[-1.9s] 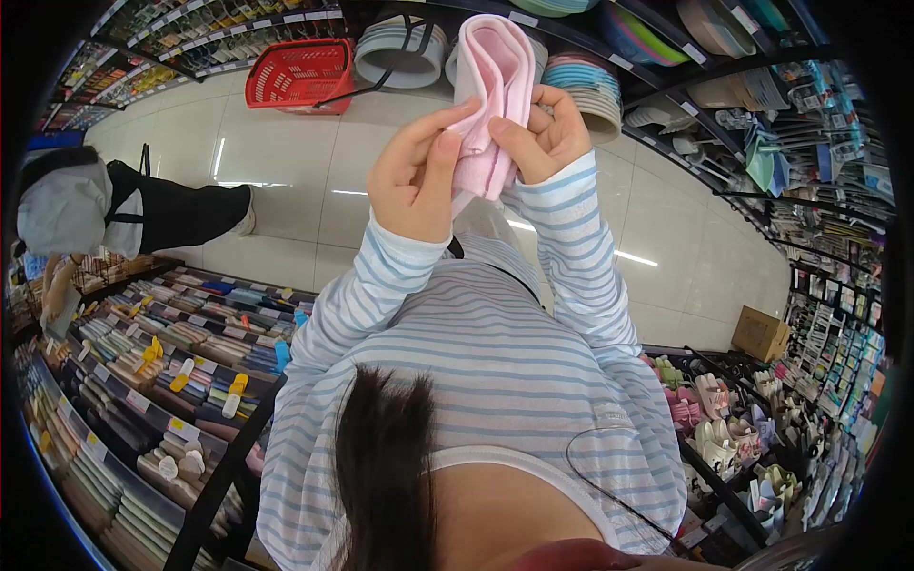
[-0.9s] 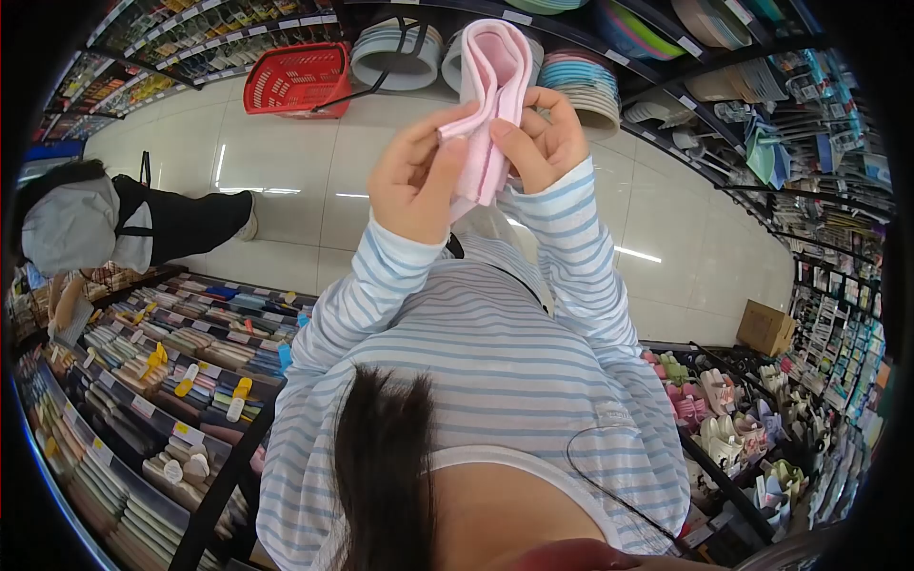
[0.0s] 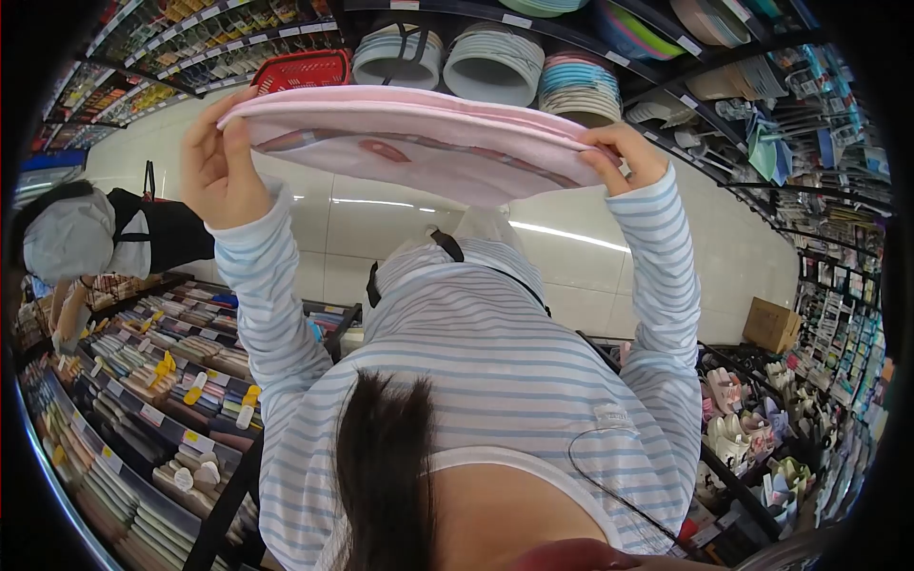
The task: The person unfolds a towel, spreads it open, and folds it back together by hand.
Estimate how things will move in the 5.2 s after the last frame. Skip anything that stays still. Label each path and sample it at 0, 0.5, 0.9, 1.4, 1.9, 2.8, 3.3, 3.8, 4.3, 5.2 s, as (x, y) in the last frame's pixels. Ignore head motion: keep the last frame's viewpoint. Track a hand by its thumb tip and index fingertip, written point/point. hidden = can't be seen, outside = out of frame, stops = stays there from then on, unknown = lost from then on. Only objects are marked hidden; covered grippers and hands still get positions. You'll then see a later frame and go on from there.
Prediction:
pink towel with striped band and orange tag: (417, 140) (400, 137) (402, 128) (412, 129) (411, 113) (393, 137) (398, 121) (402, 115) (395, 112) (468, 12)
left hand: (235, 119)/(226, 96) (214, 136)/(198, 116) (206, 128)/(194, 106) (246, 126)/(253, 104) (227, 126)/(225, 103) (207, 127)/(195, 115) (206, 122)/(195, 108) (209, 113)/(198, 102) (203, 103)/(192, 89) (255, 16)/outside
right hand: (587, 152)/(585, 136) (607, 141)/(613, 125) (607, 128)/(617, 114) (601, 121)/(601, 109) (619, 112)/(615, 102) (591, 156)/(594, 138) (605, 144)/(619, 131) (617, 133)/(625, 119) (590, 175)/(606, 140) (664, 58)/(664, 40)

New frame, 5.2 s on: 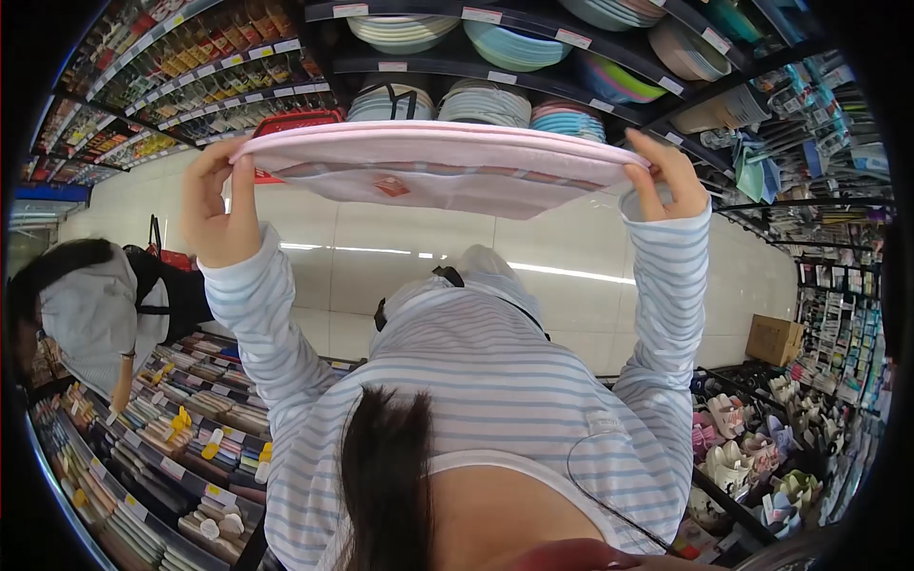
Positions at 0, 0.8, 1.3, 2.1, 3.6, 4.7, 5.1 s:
pink towel with striped band and orange tag: (440, 164) (660, 91) (796, 178) (740, 146) (651, 176) (660, 127) (651, 107)
left hand: (244, 159)/(231, 141) (427, 23)/outside (729, 44)/(694, 10) (721, 70)/(707, 30) (668, 63)/(664, 48) (609, 170)/(620, 140) (579, 133)/(584, 116)
right hand: (634, 166)/(635, 147) (770, 125)/(774, 117) (819, 142)/(813, 115) (744, 87)/(732, 59) (673, 90)/(681, 65) (693, 88)/(689, 64) (689, 93)/(699, 75)

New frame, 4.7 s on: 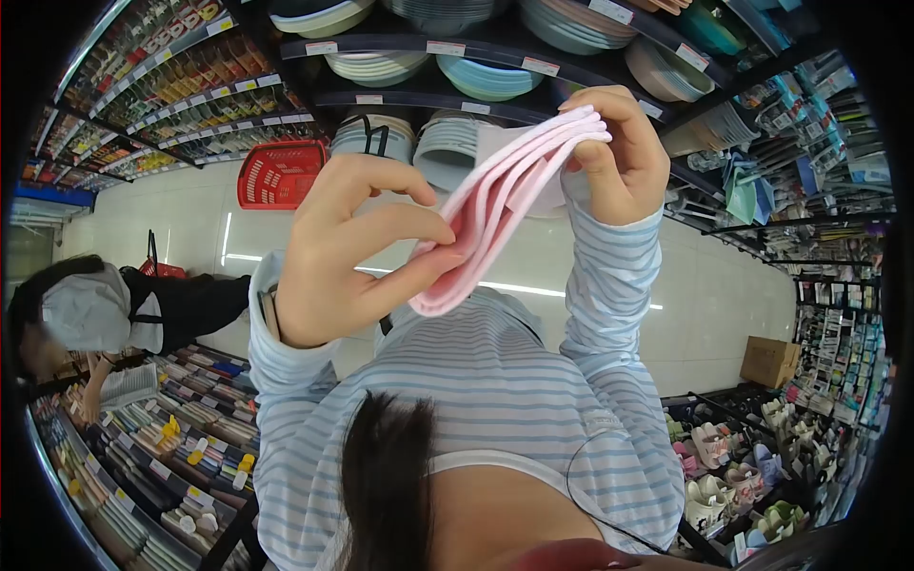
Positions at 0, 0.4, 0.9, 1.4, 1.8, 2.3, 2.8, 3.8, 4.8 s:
pink towel with striped band and orange tag: (507, 203) (518, 172) (498, 189) (479, 201) (490, 204) (467, 217) (471, 217) (484, 223) (497, 200)
left hand: (440, 260)/(440, 233) (432, 215)/(430, 199) (421, 187)/(416, 176) (416, 168)/(413, 161) (438, 190)/(436, 182) (440, 193)/(439, 186) (437, 193)/(428, 186) (431, 216)/(422, 208) (438, 195)/(424, 178)
right hand: (568, 141)/(572, 108) (576, 144)/(595, 117) (540, 192)/(561, 165) (532, 222)/(530, 198) (533, 218)/(533, 200) (499, 237)/(494, 220) (511, 232)/(508, 216) (535, 224)/(535, 206) (579, 186)/(585, 166)

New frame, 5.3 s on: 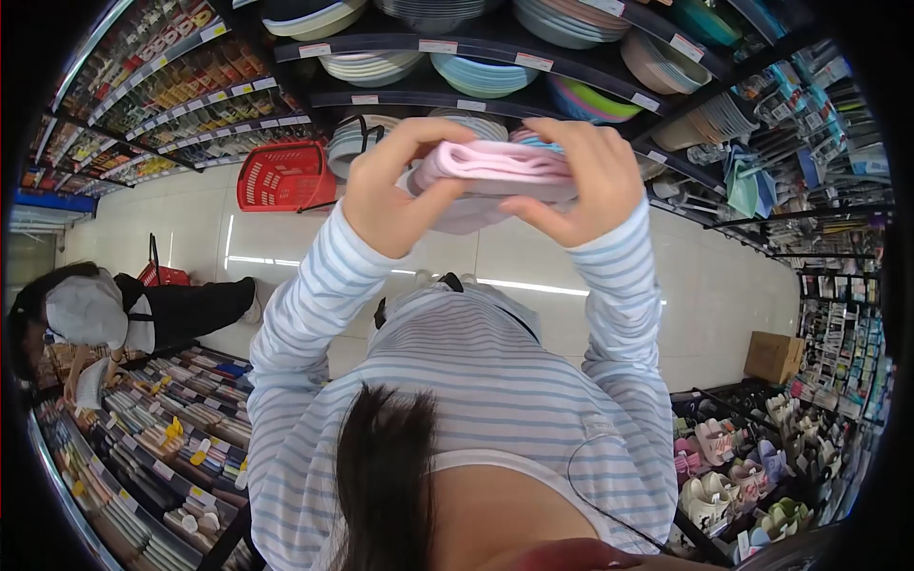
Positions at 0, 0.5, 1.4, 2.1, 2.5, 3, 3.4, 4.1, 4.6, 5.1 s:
pink towel with striped band and orange tag: (493, 177) (472, 186) (465, 171) (470, 194) (475, 200) (521, 241) (498, 168) (485, 133) (459, 145) (485, 121)
left hand: (459, 179)/(459, 134) (436, 134)/(424, 82) (415, 65)/(432, 78) (440, 161)/(440, 167) (455, 168)/(455, 165) (455, 155)/(460, 134) (452, 145)/(462, 88) (432, 120)/(442, 93) (409, 131)/(421, 104) (383, 83)/(430, 86)
right hand: (514, 190)/(542, 140) (542, 163)/(552, 139) (502, 196)/(485, 165) (516, 172)/(507, 168) (516, 175)/(507, 158) (570, 159)/(584, 120) (553, 140)/(552, 94) (529, 115)/(513, 105) (556, 106)/(534, 87) (587, 60)/(577, 46)

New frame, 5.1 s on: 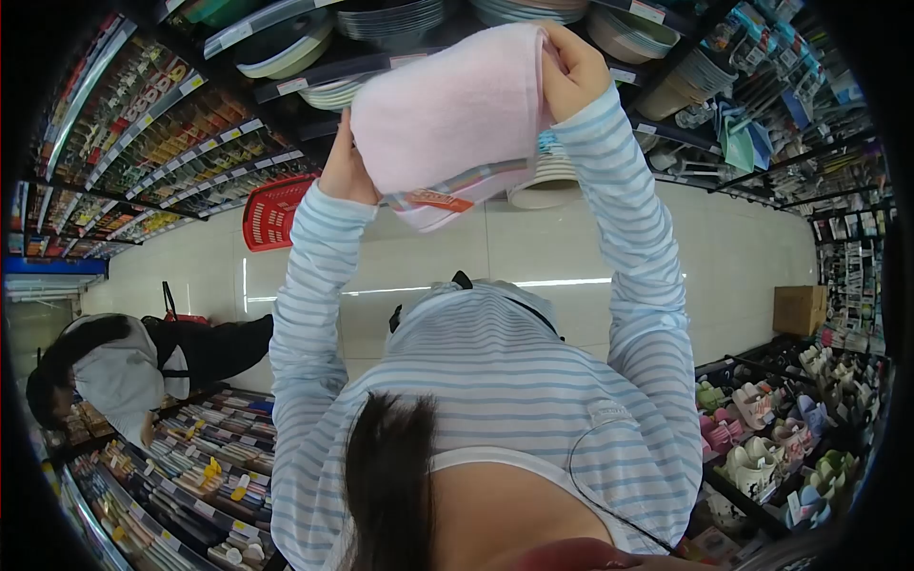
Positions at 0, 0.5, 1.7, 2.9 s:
pink towel with striped band and orange tag: (450, 121) (430, 139) (421, 72) (404, 41)
left hand: (349, 105)/(396, 99) (333, 134)/(390, 115) (328, 37)/(301, 10) outside
right hand: (530, 40)/(519, 30) (525, 56)/(511, 51) (515, 37)/(540, 26) outside

